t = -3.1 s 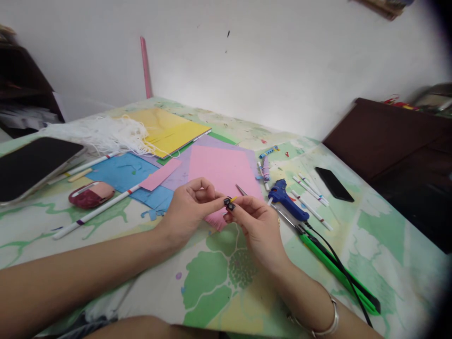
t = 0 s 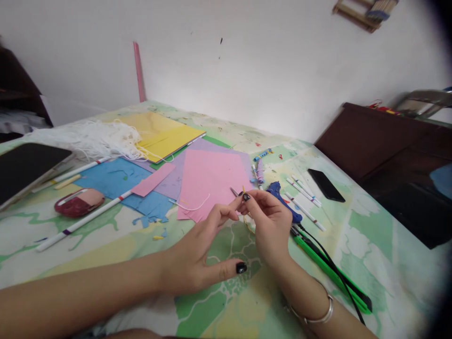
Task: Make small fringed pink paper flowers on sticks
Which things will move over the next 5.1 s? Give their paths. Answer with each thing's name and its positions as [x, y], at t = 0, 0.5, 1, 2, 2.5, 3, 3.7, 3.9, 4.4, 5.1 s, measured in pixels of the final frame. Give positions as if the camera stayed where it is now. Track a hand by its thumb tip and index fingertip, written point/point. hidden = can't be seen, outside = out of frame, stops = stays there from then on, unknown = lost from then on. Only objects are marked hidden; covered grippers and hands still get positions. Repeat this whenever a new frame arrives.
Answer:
small yellow paper roll: hidden hidden hidden hidden [257, 189] [254, 193] [224, 222] [220, 220] stops
thin pale string: [196, 208] [196, 208] [203, 202] [219, 204] [219, 208] [218, 214] [226, 216] [226, 216] hidden hidden
left hand: [244, 266]/[243, 226] [244, 263]/[245, 229] [204, 206]/[199, 202] [205, 196]/[209, 202] [219, 196]/[225, 206] [225, 204]/[224, 218] [227, 206]/[226, 220] stops
right hand: [247, 196]/[245, 197] [247, 195]/[246, 200] [252, 192]/[253, 196] [248, 200]/[250, 202] [258, 193]/[261, 196] [255, 195]/[258, 199] [229, 228]/[230, 229] [225, 226]/[225, 227] [225, 229]/[224, 230] [226, 230]/[227, 232]

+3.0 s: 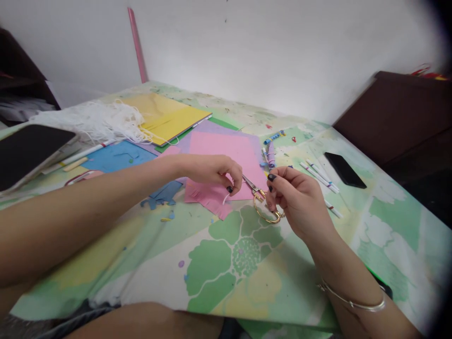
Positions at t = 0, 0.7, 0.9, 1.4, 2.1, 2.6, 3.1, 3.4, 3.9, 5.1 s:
small yellow paper roll: [267, 175] [232, 206] [228, 204] [228, 206] stops
thin pale string: [226, 198] [235, 200] [235, 200] hidden hidden hidden hidden hidden [230, 182] [230, 182]
left hand: [234, 188]/[233, 202] [235, 190]/[235, 204] [234, 190]/[236, 203] [236, 190]/[236, 202] [236, 190]/[237, 202] [234, 192]/[237, 202] [231, 198]/[236, 206] [227, 197]/[237, 202] [220, 206]/[234, 202] [221, 207]/[232, 207]
right hand: [268, 178]/[271, 182] [238, 212]/[239, 213] [234, 210]/[234, 211] [234, 213]/[233, 214] [235, 215]/[236, 216] [237, 214]/[240, 218] [234, 215]/[236, 219] [234, 215]/[237, 218] [232, 215]/[233, 218] [235, 214]/[231, 217]

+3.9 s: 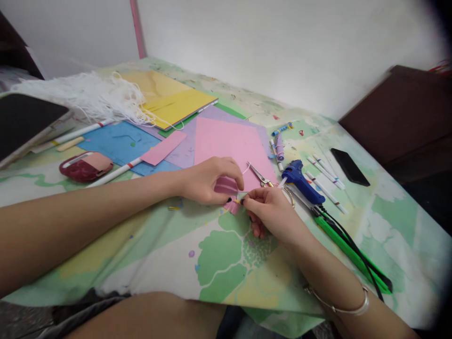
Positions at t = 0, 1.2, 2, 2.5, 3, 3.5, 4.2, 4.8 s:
fringed pink paper strip: [229, 197] [229, 198] [227, 199] [228, 201] [231, 199] [234, 199] [240, 196] [248, 188]
small yellow paper roll: [237, 201] [238, 200] [238, 201] [238, 202] [242, 198] [243, 197] [244, 193] [250, 187]
left hand: [231, 197]/[246, 194] [231, 198]/[243, 198] [230, 199]/[238, 208] [230, 200]/[238, 209] [229, 200]/[240, 207] [235, 193]/[243, 194] [241, 199]/[234, 195] [253, 193]/[244, 194]
right hand: [242, 207]/[243, 210] [244, 206]/[240, 209] [242, 204]/[240, 211] [244, 206]/[242, 208] [246, 206]/[245, 201] [249, 205]/[246, 197] [258, 196]/[257, 188] [257, 191]/[264, 176]

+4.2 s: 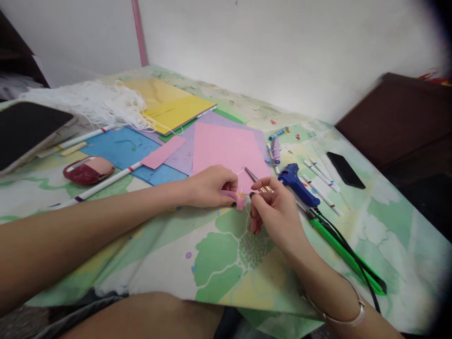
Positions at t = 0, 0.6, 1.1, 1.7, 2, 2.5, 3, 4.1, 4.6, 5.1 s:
fringed pink paper strip: [235, 199] [238, 190] [238, 197] [245, 197] [245, 195] [241, 189] [242, 195] [241, 204] [244, 202] [235, 198]
small yellow paper roll: [240, 196] [245, 190] [246, 194] [248, 188] [247, 185] [245, 184] [247, 186] hidden [249, 192] hidden
left hand: [237, 201]/[230, 197] [248, 196]/[240, 197] [245, 201]/[241, 202] [241, 192]/[242, 198] [239, 189]/[242, 195] [234, 186]/[237, 190] [239, 188]/[241, 193] [236, 198]/[243, 203] [238, 197]/[242, 199] [241, 195]/[247, 199]
right hand: [253, 199]/[252, 190] [252, 194]/[258, 179] [254, 193]/[259, 178] [256, 196]/[265, 179] [260, 194]/[270, 179] [303, 178]/[314, 180] [285, 181]/[291, 179] [259, 195]/[251, 198] [319, 173]/[305, 182] [258, 198]/[252, 197]

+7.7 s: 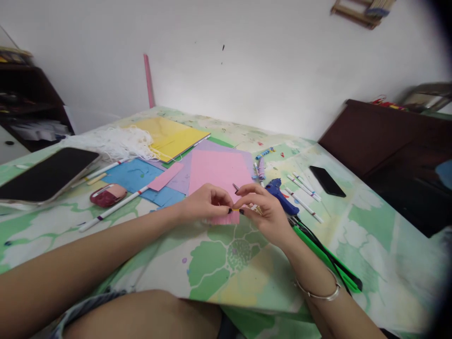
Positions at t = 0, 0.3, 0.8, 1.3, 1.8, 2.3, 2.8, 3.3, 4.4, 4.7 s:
fringed pink paper strip: [225, 218] [226, 219] [218, 199] [215, 199] [217, 199] [215, 199] [215, 194] [219, 197] [217, 199] [216, 200]
small yellow paper roll: [230, 197] [229, 194] [228, 190] [226, 187] [227, 188] [225, 185] [224, 181] hidden hidden hidden
blue hot glue gun: [280, 196] [280, 196] [280, 196] [281, 195] [329, 183] [349, 207] [348, 214] stops
left hand: [229, 212]/[234, 213] [230, 213]/[237, 215] [224, 192]/[226, 189] [224, 190]/[224, 188] [226, 192]/[224, 189] [222, 188]/[222, 183] [221, 185]/[218, 181] [224, 195]/[234, 185] [225, 189]/[225, 189] [227, 192]/[224, 190]
right hand: [245, 208]/[234, 210] [243, 208]/[237, 215] [267, 207]/[264, 211] [285, 207]/[287, 204] [330, 200]/[333, 197] [350, 209]/[358, 212] [250, 202]/[252, 201] [248, 210]/[254, 197] [240, 203]/[242, 190] [236, 204]/[242, 196]

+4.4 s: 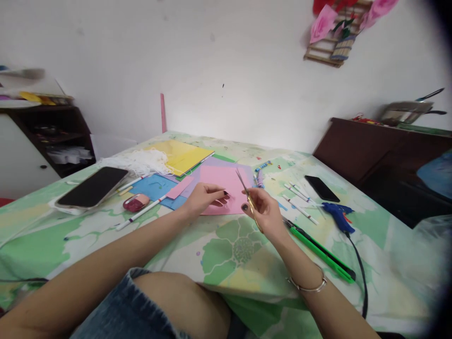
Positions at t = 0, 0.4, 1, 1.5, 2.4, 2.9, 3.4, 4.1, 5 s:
fringed pink paper strip: [223, 202] [223, 203] [227, 195] [251, 138] [238, 115] [237, 115] [238, 129] [240, 132] [236, 126]
gold-handled scissors: [249, 198] [249, 200] [260, 197] [278, 126] [246, 133] [253, 136] [262, 135] stops
left hand: [229, 193]/[230, 194] [231, 195]/[228, 194] [228, 184]/[225, 186] [244, 113]/[242, 125] [230, 109]/[232, 115] [232, 114]/[227, 108] [231, 120]/[226, 115] stops
right hand: [241, 203]/[243, 193] [238, 204]/[243, 198] [250, 200]/[253, 194] [260, 138]/[261, 140] [238, 149]/[248, 149] [245, 149]/[255, 147] [254, 149]/[262, 145] stops

